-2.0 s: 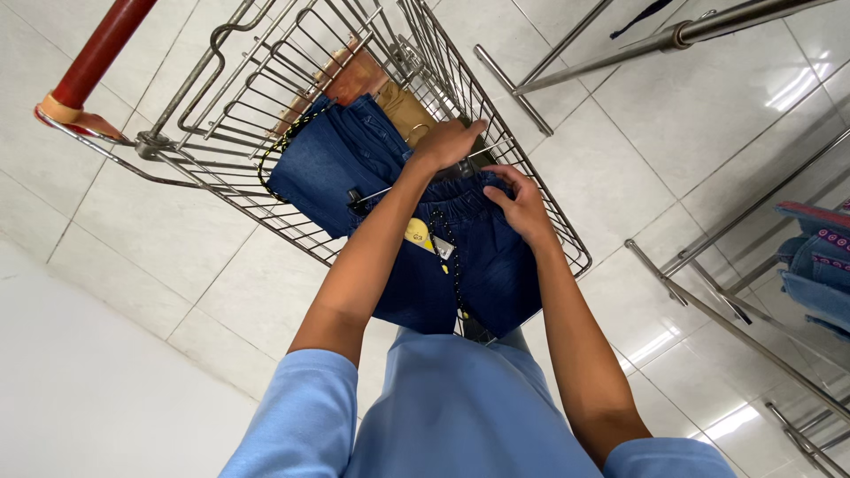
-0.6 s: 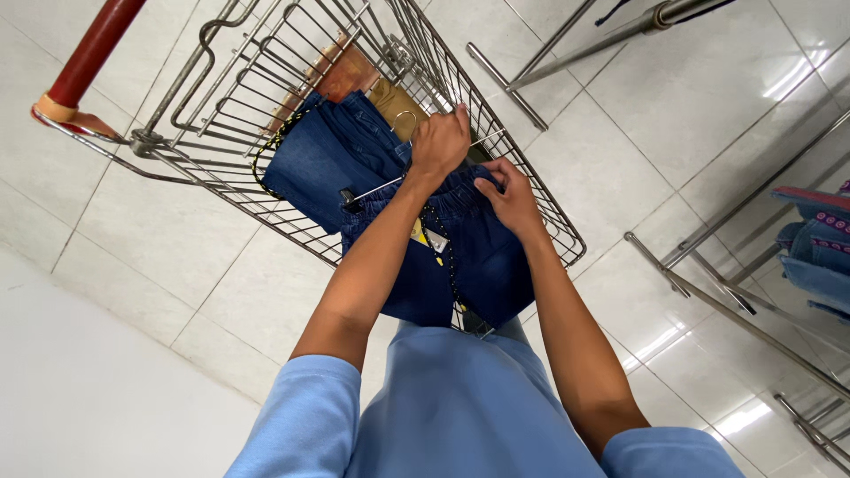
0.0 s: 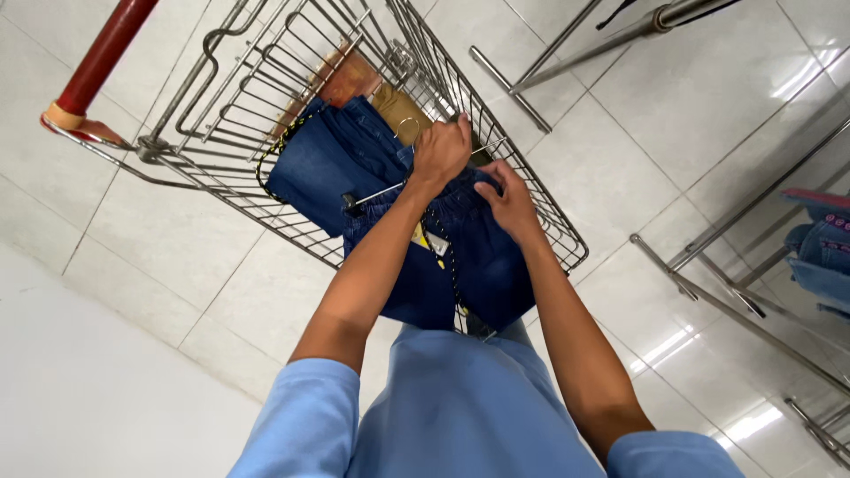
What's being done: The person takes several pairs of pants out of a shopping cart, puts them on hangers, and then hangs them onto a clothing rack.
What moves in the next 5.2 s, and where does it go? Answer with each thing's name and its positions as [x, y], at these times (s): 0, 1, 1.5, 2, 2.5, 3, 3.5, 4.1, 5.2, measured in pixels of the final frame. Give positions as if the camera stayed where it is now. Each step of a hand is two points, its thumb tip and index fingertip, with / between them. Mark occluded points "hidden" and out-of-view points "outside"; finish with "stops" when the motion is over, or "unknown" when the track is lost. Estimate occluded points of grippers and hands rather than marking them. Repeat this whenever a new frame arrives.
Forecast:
dark blue drawstring jeans with yellow tag: [456, 248] [455, 249] [454, 249] [455, 249] [456, 249] [449, 247] [438, 261] [448, 342] outside
metal clip hanger with black clips: [425, 174] [425, 178] [425, 179] [425, 179] [427, 179] [420, 169] [414, 180] [425, 280] outside
left hand: [466, 118]/[459, 148] [475, 111]/[460, 148] [480, 113]/[463, 155] [474, 111]/[460, 148] [473, 112]/[460, 147] [406, 151]/[398, 145] [358, 217]/[337, 203] [353, 324]/[338, 307] [636, 473]/[625, 456]
right hand: [477, 182]/[479, 172] [472, 184]/[475, 168] [472, 187]/[478, 172] [468, 187]/[471, 175] [469, 179]/[474, 170] [485, 176]/[480, 164] [435, 176]/[436, 180] [450, 295]/[441, 284] outside

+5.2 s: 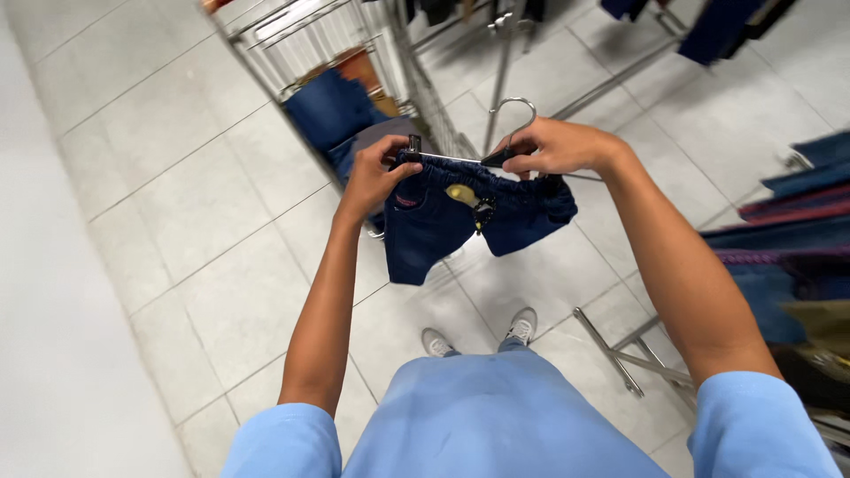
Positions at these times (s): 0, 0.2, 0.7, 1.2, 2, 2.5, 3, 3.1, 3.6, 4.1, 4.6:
dark blue drawstring jeans with yellow tag: [467, 212] [546, 208] [733, 167] [836, 59] outside outside outside outside outside outside outside
metal clip hanger with black clips: [498, 159] [588, 151] [799, 101] outside outside outside outside outside outside outside outside
left hand: [421, 166]/[412, 141] [502, 145]/[496, 118] [614, 160]/[611, 146] [565, 227]/[561, 227] [613, 124]/[607, 134] [702, 0]/[703, 7] outside outside outside outside outside
right hand: [504, 170]/[510, 176] [589, 162]/[603, 176] [769, 119]/[771, 132] outside outside outside outside outside outside outside outside

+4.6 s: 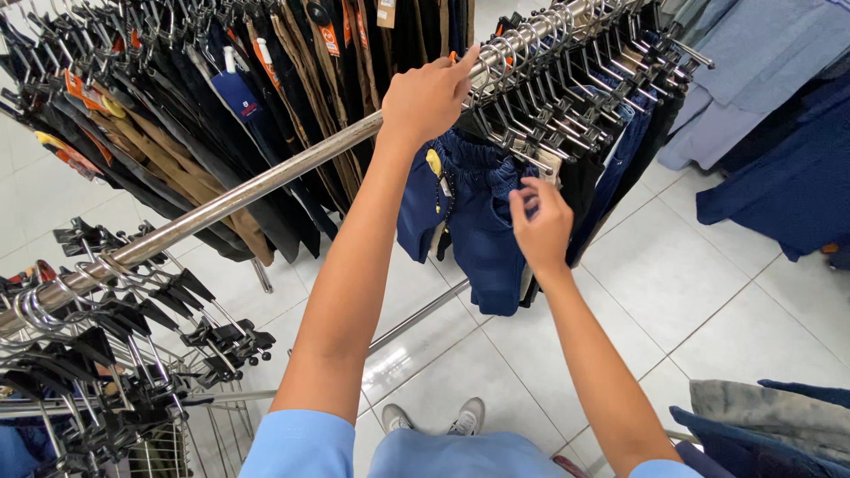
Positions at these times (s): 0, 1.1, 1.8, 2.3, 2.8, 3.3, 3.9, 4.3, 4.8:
dark blue drawstring jeans with yellow tag: [467, 212] [472, 205] [466, 201] [466, 200] [472, 204] [478, 216] [489, 233] [498, 238] [510, 237]
left hand: [462, 78]/[474, 47] [481, 94]/[481, 82] [469, 232]/[445, 224] [461, 243]/[457, 226] [474, 257]/[472, 242] [484, 267]/[482, 260] [483, 290]/[484, 285] [484, 310]/[483, 307] [487, 323]/[486, 320]
right hand: [513, 191]/[519, 183] [504, 227]/[521, 226] [510, 251]/[518, 249] [510, 256]/[515, 255] [509, 263]/[515, 265] [511, 273]/[515, 276] [511, 304]/[514, 300] [511, 317]/[517, 311] [513, 331]/[518, 326]

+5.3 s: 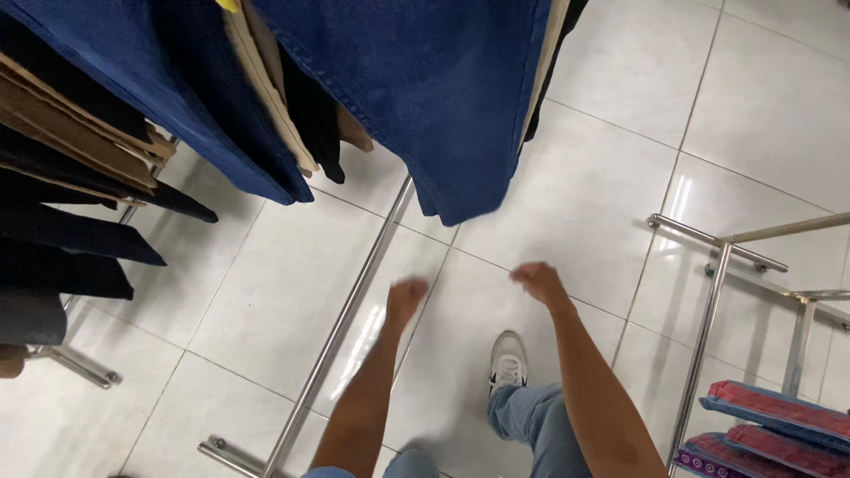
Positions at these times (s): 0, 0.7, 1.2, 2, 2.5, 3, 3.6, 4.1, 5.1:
left hand: [427, 291]/[426, 296] [449, 397]/[448, 401] [257, 273]/[218, 240] unknown
right hand: [511, 274]/[510, 274] [504, 358]/[508, 367] [584, 402]/[581, 398] unknown

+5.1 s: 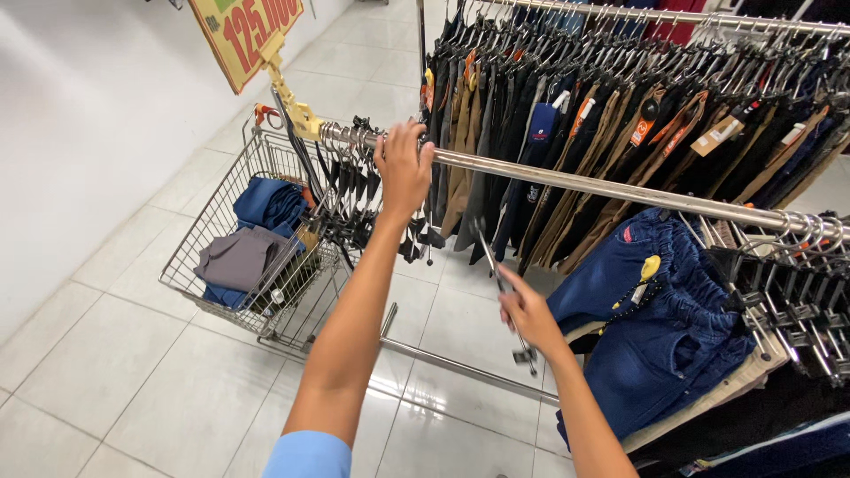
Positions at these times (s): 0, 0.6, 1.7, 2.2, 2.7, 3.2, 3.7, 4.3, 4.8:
metal clip hanger with black clips: [503, 285] [474, 398] [260, 329] [221, 281] [232, 248] [254, 230] [291, 216] [275, 192] [275, 191]
left hand: [430, 143]/[426, 132] [405, 399]/[402, 386] [192, 357]/[197, 357] [160, 321]/[168, 324] [164, 280]/[166, 277] [205, 218]/[210, 200] [239, 186]/[240, 165] [238, 183]/[241, 166] [227, 214]/[236, 204]
right hand: [503, 296]/[499, 266] [483, 407]/[464, 387] [257, 331]/[252, 330] [215, 277]/[216, 278] [218, 246]/[225, 244] [240, 228]/[244, 226] [283, 212]/[287, 211] [273, 190]/[274, 185] [253, 269]/[272, 271]

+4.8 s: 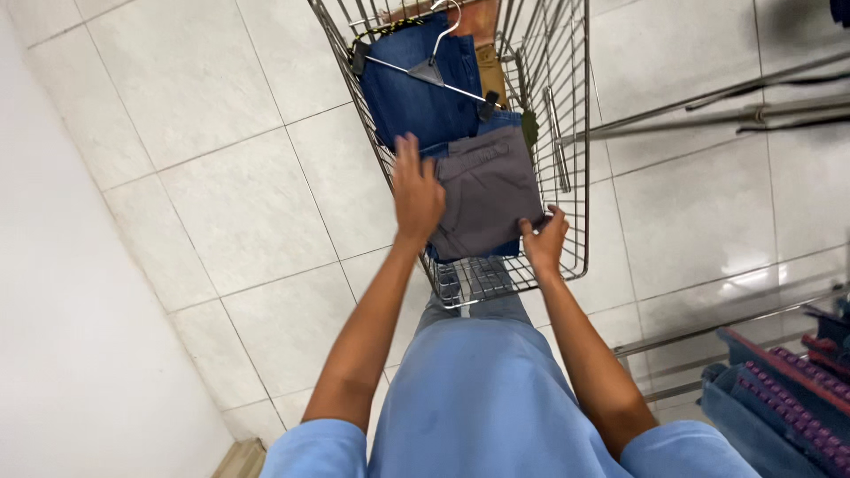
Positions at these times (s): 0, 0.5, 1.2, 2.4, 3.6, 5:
grey elastic-waist pants: [485, 193] [486, 194] [503, 234] [531, 388] outside [452, 477]
left hand: [432, 183]/[431, 158] [460, 249]/[454, 225] [463, 244]/[453, 215] [504, 403]/[489, 372] outside outside/[360, 472]
right hand: [524, 221]/[551, 205] [498, 219]/[510, 221] [518, 253]/[535, 229] [575, 396]/[571, 375] outside [538, 466]/[533, 463]

